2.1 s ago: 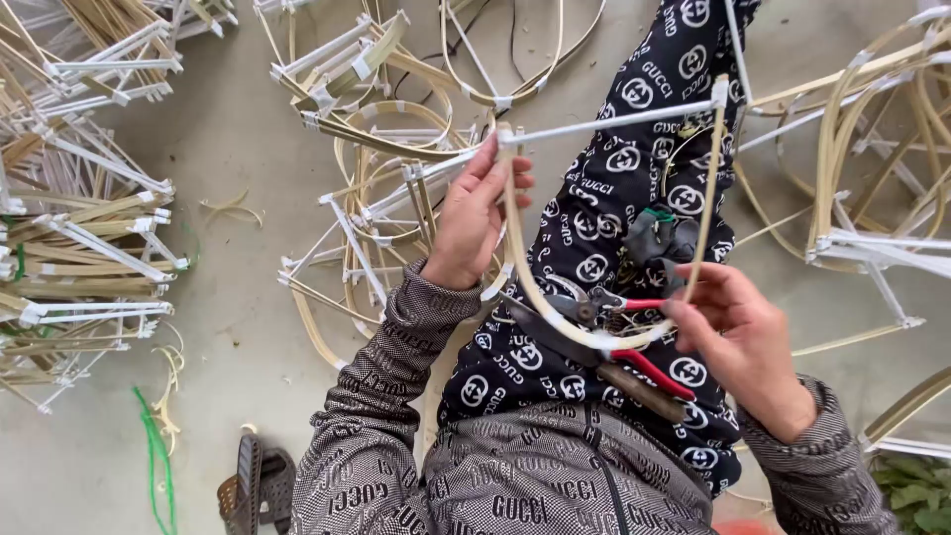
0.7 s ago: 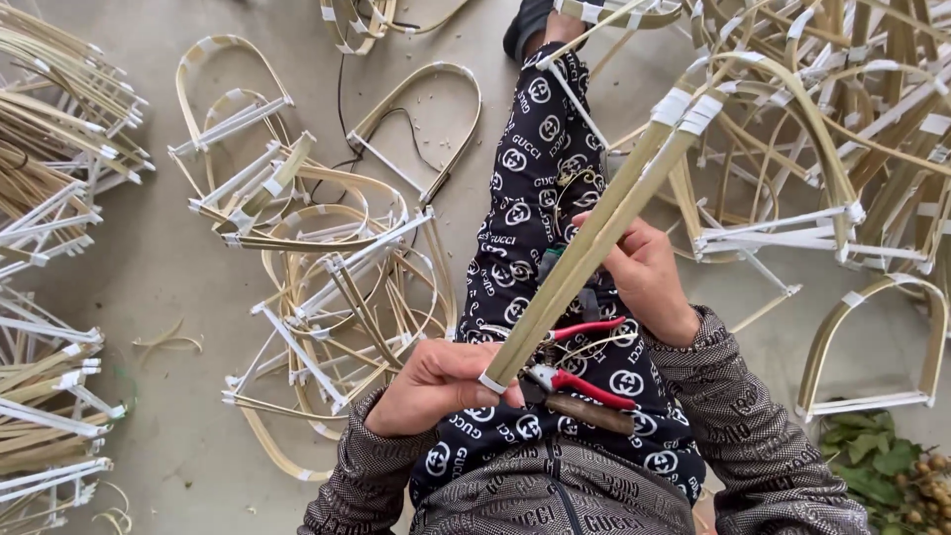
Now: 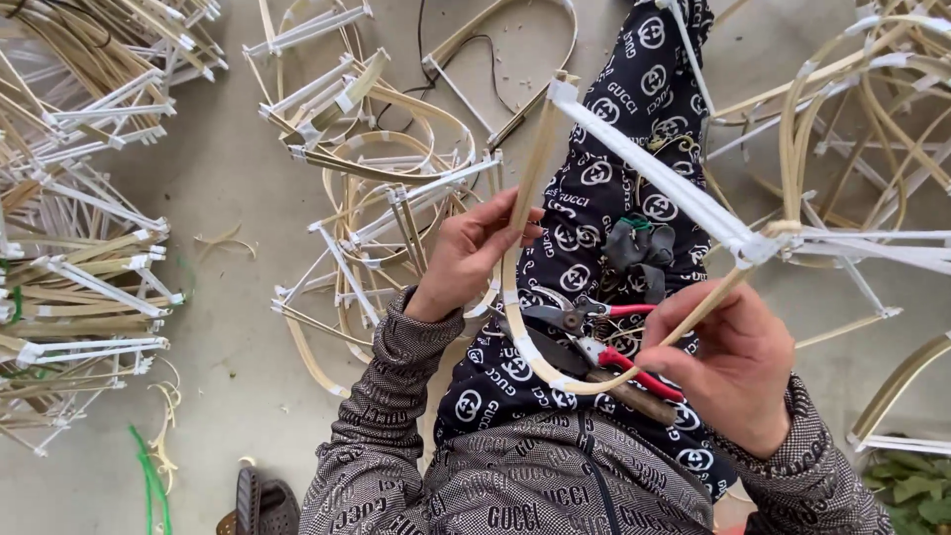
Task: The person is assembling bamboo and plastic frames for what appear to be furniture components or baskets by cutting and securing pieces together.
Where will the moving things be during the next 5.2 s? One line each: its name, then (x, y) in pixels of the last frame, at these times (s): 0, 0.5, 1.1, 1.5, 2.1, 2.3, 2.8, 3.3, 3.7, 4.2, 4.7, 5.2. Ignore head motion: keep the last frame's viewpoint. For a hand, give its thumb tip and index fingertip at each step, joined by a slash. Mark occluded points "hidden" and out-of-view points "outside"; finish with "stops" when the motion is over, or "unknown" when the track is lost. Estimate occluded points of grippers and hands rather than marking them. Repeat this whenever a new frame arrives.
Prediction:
red-handled pruning shears: (594, 333) (594, 333) (604, 354) (675, 310) (642, 336) (698, 317) (640, 351) (631, 348) (671, 297) (672, 283) (626, 306) (577, 324)
U-shaped bamboo frame with white crossbar: (624, 260) (535, 332) (505, 389) (522, 414) (535, 437) (532, 414) (511, 423) (529, 455) (504, 411) (574, 377) (521, 323) (597, 272)
left hand: (518, 230)/(525, 184) (542, 213)/(553, 184) (546, 280)/(568, 258) (569, 301)/(592, 282) (585, 316)/(606, 302) (581, 315)/(603, 300) (588, 344)/(614, 328) (583, 351)/(608, 339) (541, 313)/(569, 302) (543, 335)/(581, 312) (530, 226)/(542, 206) (514, 208)/(507, 181)
right hand: (648, 352)/(675, 306) (559, 464)/(544, 387) (601, 380)/(589, 292) (669, 350)/(647, 298) (648, 346)/(637, 307) (669, 336)/(665, 293) (643, 375)/(641, 300) (636, 367)/(631, 326) (650, 317)/(666, 310) (619, 307)/(616, 281) (608, 344)/(635, 277) (664, 338)/(659, 308)

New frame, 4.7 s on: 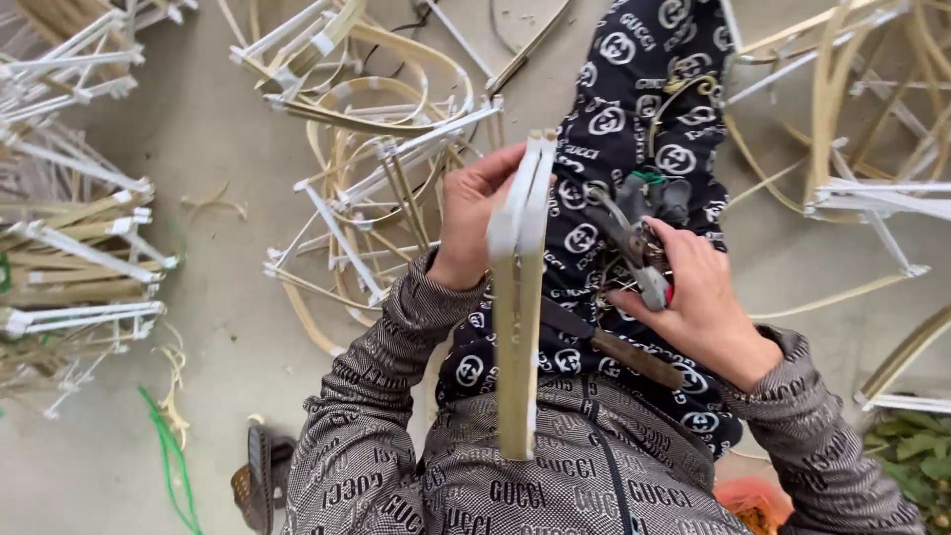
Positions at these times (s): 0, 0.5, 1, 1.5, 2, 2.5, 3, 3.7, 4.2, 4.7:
red-handled pruning shears: (636, 256) (581, 280) (581, 280) (581, 280) (571, 250) (594, 259) (773, 236) (661, 288) (656, 291) (702, 246)
U-shaped bamboo frame with white crossbar: (520, 282) (606, 219) hidden hidden hidden hidden hidden hidden hidden hidden
U-shaped bamboo frame with white crossbar: (498, 27) (498, 27) (486, 16) outside (327, 284) (438, 278) (513, 374) (515, 386) (520, 375) (508, 329)
left hand: (528, 171)/(541, 146) (510, 149)/(502, 117) (517, 95)/(509, 88) (484, 20)/outside (374, 127)/(369, 88) (474, 146)/(498, 109) (568, 239)/(594, 219) (586, 285)/(613, 272) (579, 292)/(603, 283) (504, 226)/(524, 209)
right hand: (615, 296)/(646, 222) (677, 288)/(672, 255) (905, 191)/(886, 171) (681, 210)/(677, 175) (614, 242)/(594, 215) (628, 274)/(625, 197) (727, 222)/(740, 206) (636, 336)/(647, 245) (633, 325)/(634, 251) (645, 263)/(652, 251)

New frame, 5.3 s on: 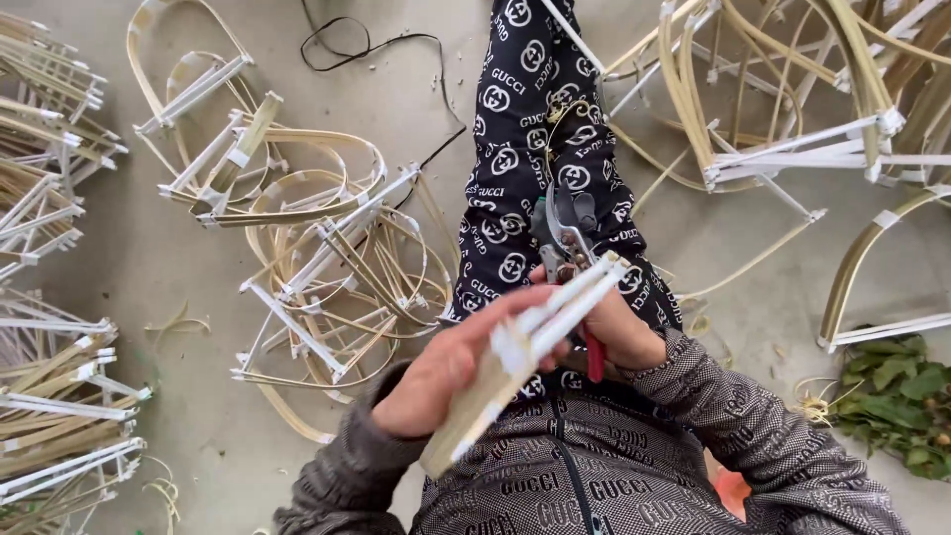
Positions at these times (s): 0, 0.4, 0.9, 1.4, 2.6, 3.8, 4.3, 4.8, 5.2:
red-handled pruning shears: (574, 260) (553, 261) (762, 246) (538, 299) (547, 277) (585, 296) (585, 296) (561, 310) (573, 264)
U-shaped bamboo frame with white crossbar: (520, 364) (469, 376) (480, 433) (439, 304) (375, 251) hidden hidden (376, 282) (449, 394)
left hand: (487, 346)/(555, 295) (555, 302)/(554, 272) (513, 299)/(529, 277) (363, 226)/(364, 200) (319, 283)/(269, 244) unknown
right hand: (551, 293)/(537, 284) (538, 298)/(521, 305) (689, 254)/(711, 193) (548, 349)/(540, 253) (547, 298)/(545, 232) (582, 154)/(545, 181) (541, 350)/(525, 266) (584, 343)/(536, 272) (596, 285)/(580, 226)

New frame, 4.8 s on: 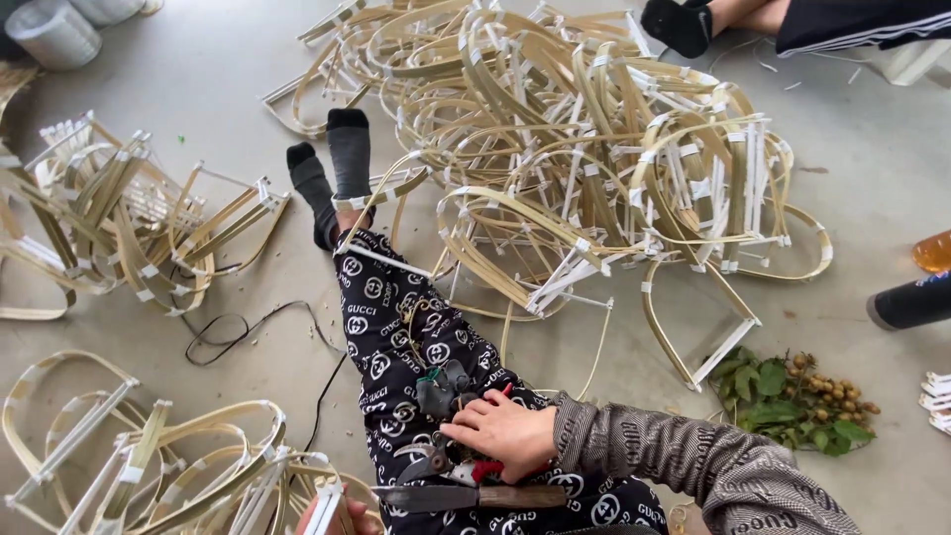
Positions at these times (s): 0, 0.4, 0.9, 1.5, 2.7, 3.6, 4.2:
red-handled pruning shears: (453, 450) (441, 407) (431, 437) (460, 447) (478, 465) (450, 421) (532, 368)
U-shaped bamboo frame with white crossbar: (319, 513) outside outside outside outside outside outside
left hand: (333, 491)/(354, 509) (395, 468)/(393, 436) (417, 464)/(427, 441) (425, 467)/(435, 443) (454, 497)/(467, 469) (419, 466)/(415, 431) (419, 473)/(427, 448)
right hand: (510, 476)/(443, 429) (487, 418)/(450, 377) (488, 422)/(445, 391) (506, 454)/(464, 420) (498, 482)/(473, 447) (445, 475)/(432, 445) (506, 396)/(507, 352)

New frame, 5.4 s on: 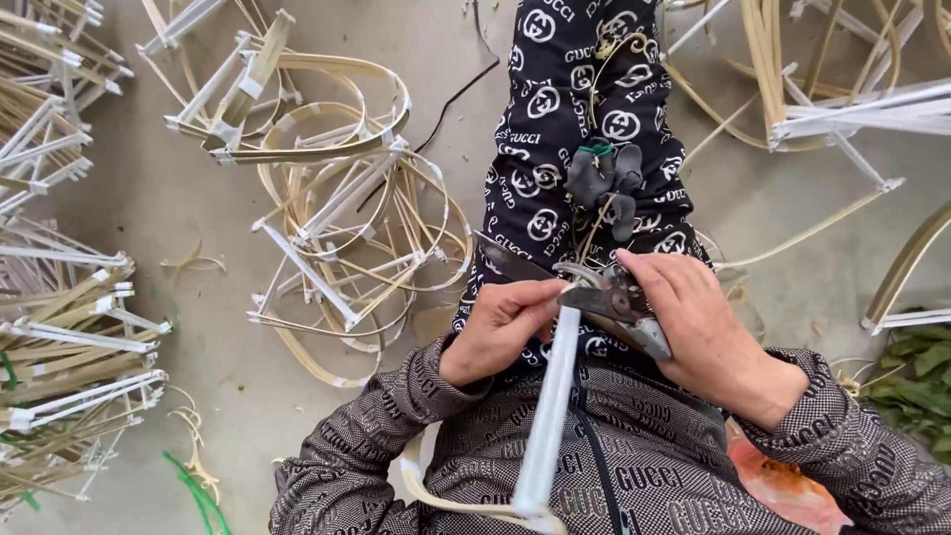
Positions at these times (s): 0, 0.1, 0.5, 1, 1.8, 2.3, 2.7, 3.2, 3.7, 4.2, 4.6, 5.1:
red-handled pruning shears: (621, 305) (622, 303) (615, 311) (604, 300) (564, 249) (564, 249) (564, 249) (543, 254) (579, 231) (616, 241) (675, 235) (771, 211)
U-shaped bamboo frame with white crossbar: (505, 424) (499, 425) (491, 417) (506, 434) (535, 209) (604, 233) hidden hidden hidden hidden hidden hidden
U-shaped bamboo frame with white crossbar: (319, 111) (319, 111) (319, 111) (319, 111) (319, 111) (319, 111) (319, 111) (318, 167) (305, 239) (382, 314) (488, 402) (518, 409)
U-shaped bamboo frame with white crossbar: (238, 86) (238, 86) (238, 86) (238, 86) (238, 86) (238, 86) (238, 86) (176, 131) (397, 64) stops
U-shaped bamboo frame with white crossbar: hidden hidden hidden hidden hidden hidden hidden (272, 140) (330, 144) (387, 151) stops
left hand: (557, 303)/(577, 284) (550, 299)/(573, 283) (558, 310)/(577, 284) (546, 309)/(567, 287) (397, 207)/(394, 162) (546, 359)/(567, 337) (280, 180)/(240, 177) (288, 189)/(282, 155) (240, 303)/(181, 243) (251, 283)/(249, 234) (483, 282)/(504, 254) (528, 283)/(551, 266)
right hand: (642, 327)/(622, 250) (647, 327)/(628, 248) (625, 335)/(608, 261) (601, 315)/(603, 280) (611, 258)/(600, 227) (650, 236)/(626, 232) unknown

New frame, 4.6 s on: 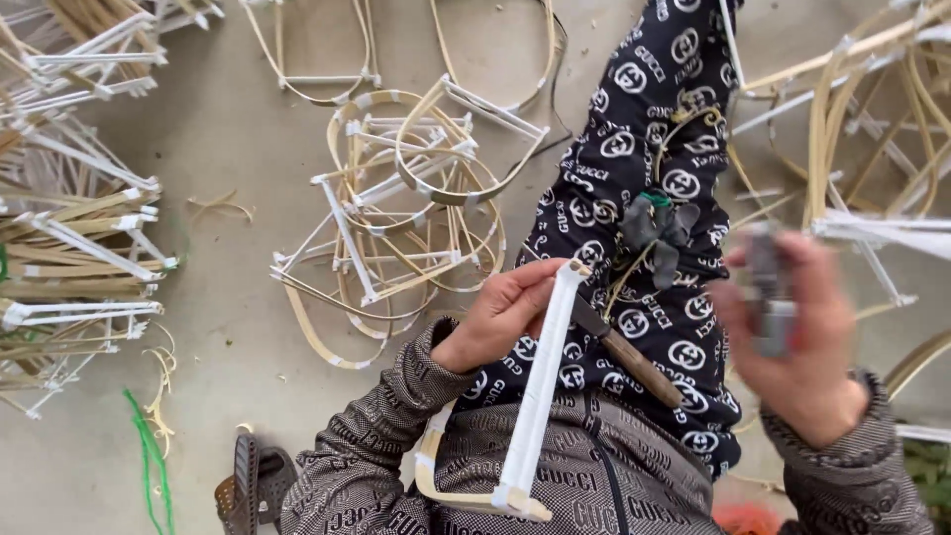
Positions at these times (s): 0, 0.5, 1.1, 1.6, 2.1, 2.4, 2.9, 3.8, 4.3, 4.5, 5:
red-handled pruning shears: (768, 290) (862, 293) (660, 347) (656, 355) (680, 321) (746, 283) (676, 289) (660, 355) (644, 335) (682, 304) (618, 281)
U-shaped bamboo frame with white crossbar: (498, 409) (528, 422) (497, 436) (501, 454) (487, 462) (541, 300) (532, 375) (484, 427) (468, 422) (453, 306) (594, 249)
left hand: (552, 287)/(576, 267) (593, 301)/(618, 291) (600, 329)/(626, 316) (604, 345)/(634, 330) (575, 319)/(604, 310) (479, 266)/(497, 219) (623, 312)/(645, 279) (603, 344)/(632, 331) (595, 336)/(622, 326) (525, 225)/(554, 217) (486, 194)/(488, 155)
right hand: (720, 289)/(764, 243) (771, 295)/(819, 241) (672, 381)/(669, 301) (659, 377)/(659, 301) (658, 337)/(677, 325) (689, 331)/(675, 288) (622, 326)/(623, 288) (665, 381)/(662, 302) (646, 350)/(659, 327) (656, 323)/(688, 289) (659, 348)/(652, 307)

